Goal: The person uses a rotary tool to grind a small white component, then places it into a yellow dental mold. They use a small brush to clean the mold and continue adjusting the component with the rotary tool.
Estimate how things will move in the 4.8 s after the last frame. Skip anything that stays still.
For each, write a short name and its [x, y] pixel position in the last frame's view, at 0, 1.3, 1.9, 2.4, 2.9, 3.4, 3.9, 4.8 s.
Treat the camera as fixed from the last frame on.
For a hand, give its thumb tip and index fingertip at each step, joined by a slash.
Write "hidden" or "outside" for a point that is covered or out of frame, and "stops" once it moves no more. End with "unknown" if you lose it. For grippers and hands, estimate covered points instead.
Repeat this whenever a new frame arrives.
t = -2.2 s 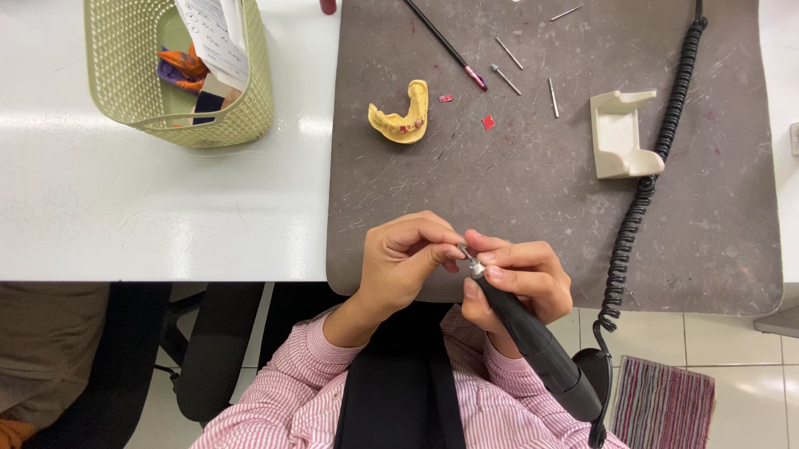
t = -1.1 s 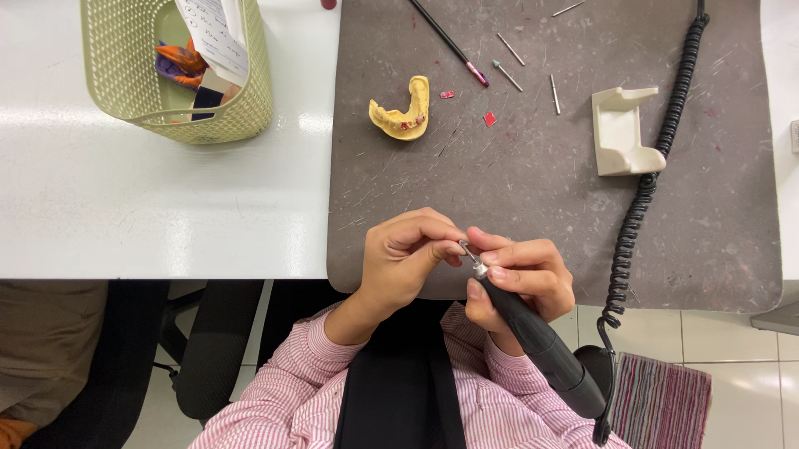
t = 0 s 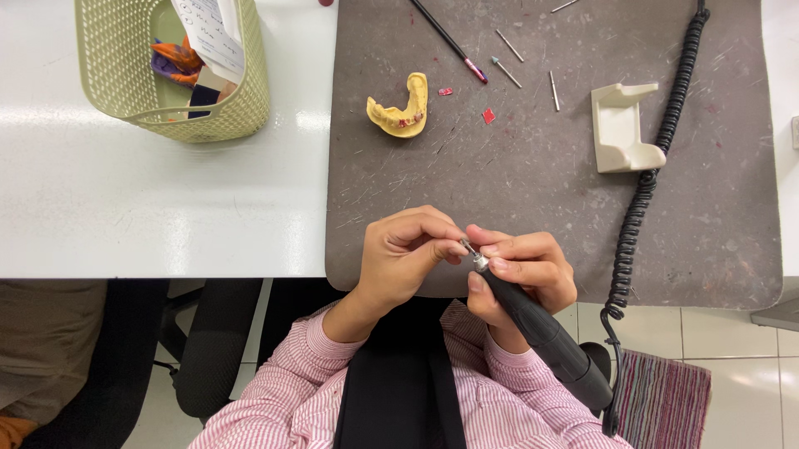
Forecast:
black rotary handpiece: [546, 334] [551, 336] [558, 328] [556, 331] [563, 325] [562, 326] [553, 330] [545, 338]
left hand: [458, 243]/[459, 243] [457, 248]/[459, 244] [459, 248]/[459, 244] [460, 253]/[458, 247] [460, 256]/[455, 249] [457, 255]/[455, 247] [459, 258]/[456, 248] [464, 262]/[458, 256]
right hand: [470, 265]/[499, 256] [475, 274]/[499, 264] [480, 273]/[504, 258] [477, 279]/[499, 263] [477, 274]/[499, 258] [475, 282]/[497, 266] [475, 279]/[498, 265] [472, 288]/[498, 277]

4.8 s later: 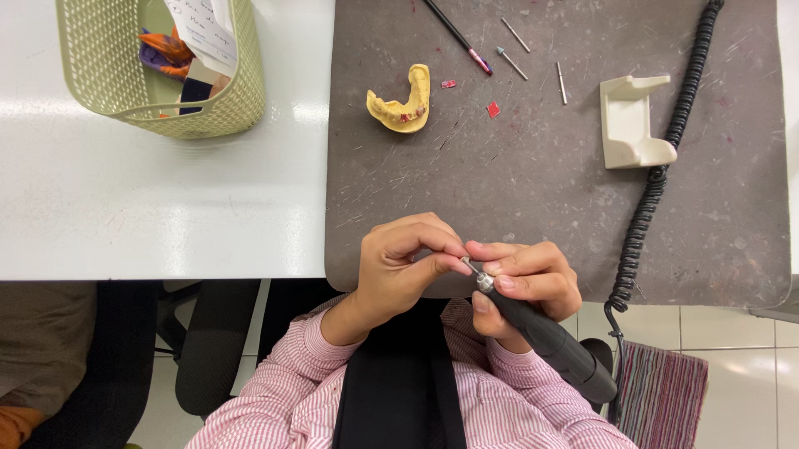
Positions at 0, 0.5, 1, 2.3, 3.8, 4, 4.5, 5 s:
black rotary handpiece: [549, 342] [551, 338] [554, 339] [556, 335] [559, 333] [562, 331] [565, 329] [570, 323]
right hand: [474, 289]/[501, 278] [479, 277]/[504, 269] [478, 279]/[503, 271] [479, 282]/[502, 270] [479, 283]/[501, 267] [480, 282]/[502, 265] [484, 277]/[509, 262] [492, 279]/[511, 262]

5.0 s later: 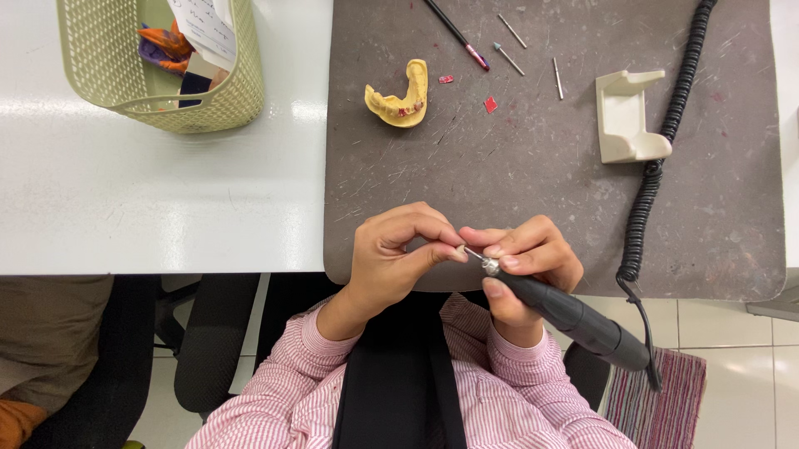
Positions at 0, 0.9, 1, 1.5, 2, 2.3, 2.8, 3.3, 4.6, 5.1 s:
black rotary handpiece: [568, 316] [545, 331] [546, 331] [550, 326] [555, 321] [554, 323] [553, 326] [544, 334] [565, 315] [563, 315]
left hand: [461, 251]/[456, 243] [463, 255]/[456, 247] [462, 258]/[455, 250] [462, 260]/[454, 248] [463, 257]/[456, 244] [461, 253]/[456, 243] [459, 254]/[457, 250] [461, 255]/[460, 248] [452, 241]/[446, 234] [452, 239]/[444, 231]
right hand: [490, 272]/[509, 256] [472, 275]/[498, 265] [475, 278]/[499, 269] [476, 278]/[501, 266] [480, 274]/[503, 260] [478, 274]/[500, 259] [482, 277]/[509, 264] [471, 280]/[501, 272] [480, 265]/[501, 253] [478, 260]/[495, 252]

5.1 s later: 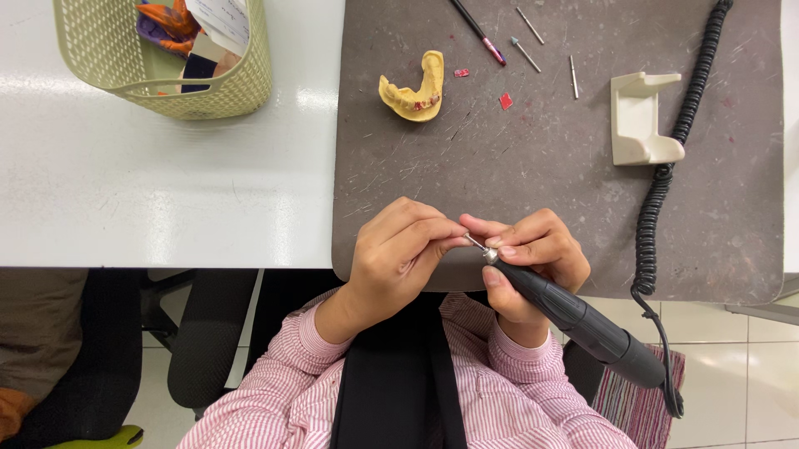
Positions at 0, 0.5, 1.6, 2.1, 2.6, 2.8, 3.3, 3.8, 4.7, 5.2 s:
black rotary handpiece: [577, 319] [574, 320] [567, 338] [564, 336] [558, 341] [559, 343] [562, 340] [698, 306] [727, 173] [727, 173]
small white dental crown: [466, 237] [467, 235] [475, 259] [476, 256] [474, 256] [474, 257] [475, 257] [471, 251] [472, 259] [455, 252]
left hand: [464, 238]/[457, 229] [463, 238]/[459, 231] [471, 259]/[471, 254] [471, 255]/[473, 254] [467, 258]/[473, 256] [468, 259]/[474, 256] [471, 260]/[471, 253] [467, 254]/[471, 248] [467, 266]/[473, 259] [451, 253]/[458, 248]
right hand: [489, 259]/[508, 252] [489, 258]/[511, 248] [484, 292]/[515, 282] [488, 279]/[521, 270] [482, 287]/[517, 282] [479, 296]/[516, 288] [486, 277]/[515, 269] [587, 272]/[566, 261] [759, 74]/[748, 93] outside

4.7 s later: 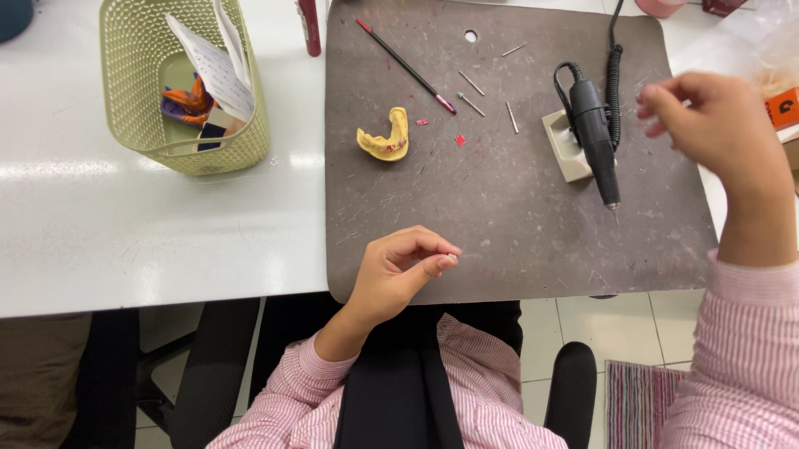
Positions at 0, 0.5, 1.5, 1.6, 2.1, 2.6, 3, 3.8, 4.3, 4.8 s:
small white dental crown: [452, 257] [437, 254] [437, 247] [435, 250] hidden hidden hidden [395, 131] [384, 129] [379, 129]
yellow dental mold: [386, 143] [386, 143] [386, 143] [386, 143] [386, 143] [386, 143] [386, 143] [395, 129] [389, 131] [387, 132]
left hand: [448, 263]/[453, 257] [434, 254]/[439, 250] [436, 251]/[439, 244] [435, 255]/[436, 248] [398, 144]/[388, 140] [400, 137]/[390, 141] [398, 137]/[390, 136] [400, 137]/[384, 140] [384, 136]/[385, 126] [379, 135]/[380, 120]
right hand: [650, 93]/[648, 109] outside [648, 32]/[634, 62] [570, 117]/[568, 124] [446, 118]/[450, 115] [446, 103]/[451, 100] [436, 114]/[445, 110] [412, 145]/[402, 120] [405, 147]/[398, 123] [398, 151]/[400, 127]

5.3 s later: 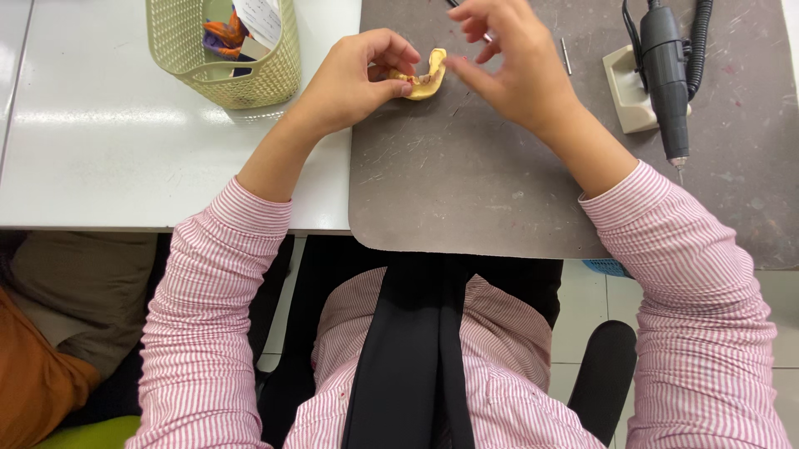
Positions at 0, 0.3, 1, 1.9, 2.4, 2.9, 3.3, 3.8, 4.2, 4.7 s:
yellow dental mold: [422, 82] [437, 73] stops
small red and blue articulating paper: [458, 62] [458, 62] [463, 60] [470, 58] [458, 105] [461, 107] [454, 73] [452, 84] [446, 91] [466, 57]
left hand: [410, 87]/[413, 63] [416, 75]/[407, 56] [405, 80]/[414, 39] [441, 87]/[439, 47] [447, 98]/[444, 95] [450, 114]/[444, 109] [444, 81]/[444, 87] [443, 86]/[440, 83] [437, 83]/[440, 87] [431, 61]/[429, 25]
right hand: [452, 55]/[463, 22] [496, 11]/[496, 7] [474, 58]/[471, 49] [482, 58]/[479, 67] [469, 105]/[469, 106] [472, 96]/[467, 97] [458, 92]/[453, 84] [454, 96]/[454, 95] [451, 103]/[451, 91] [473, 67]/[471, 67]

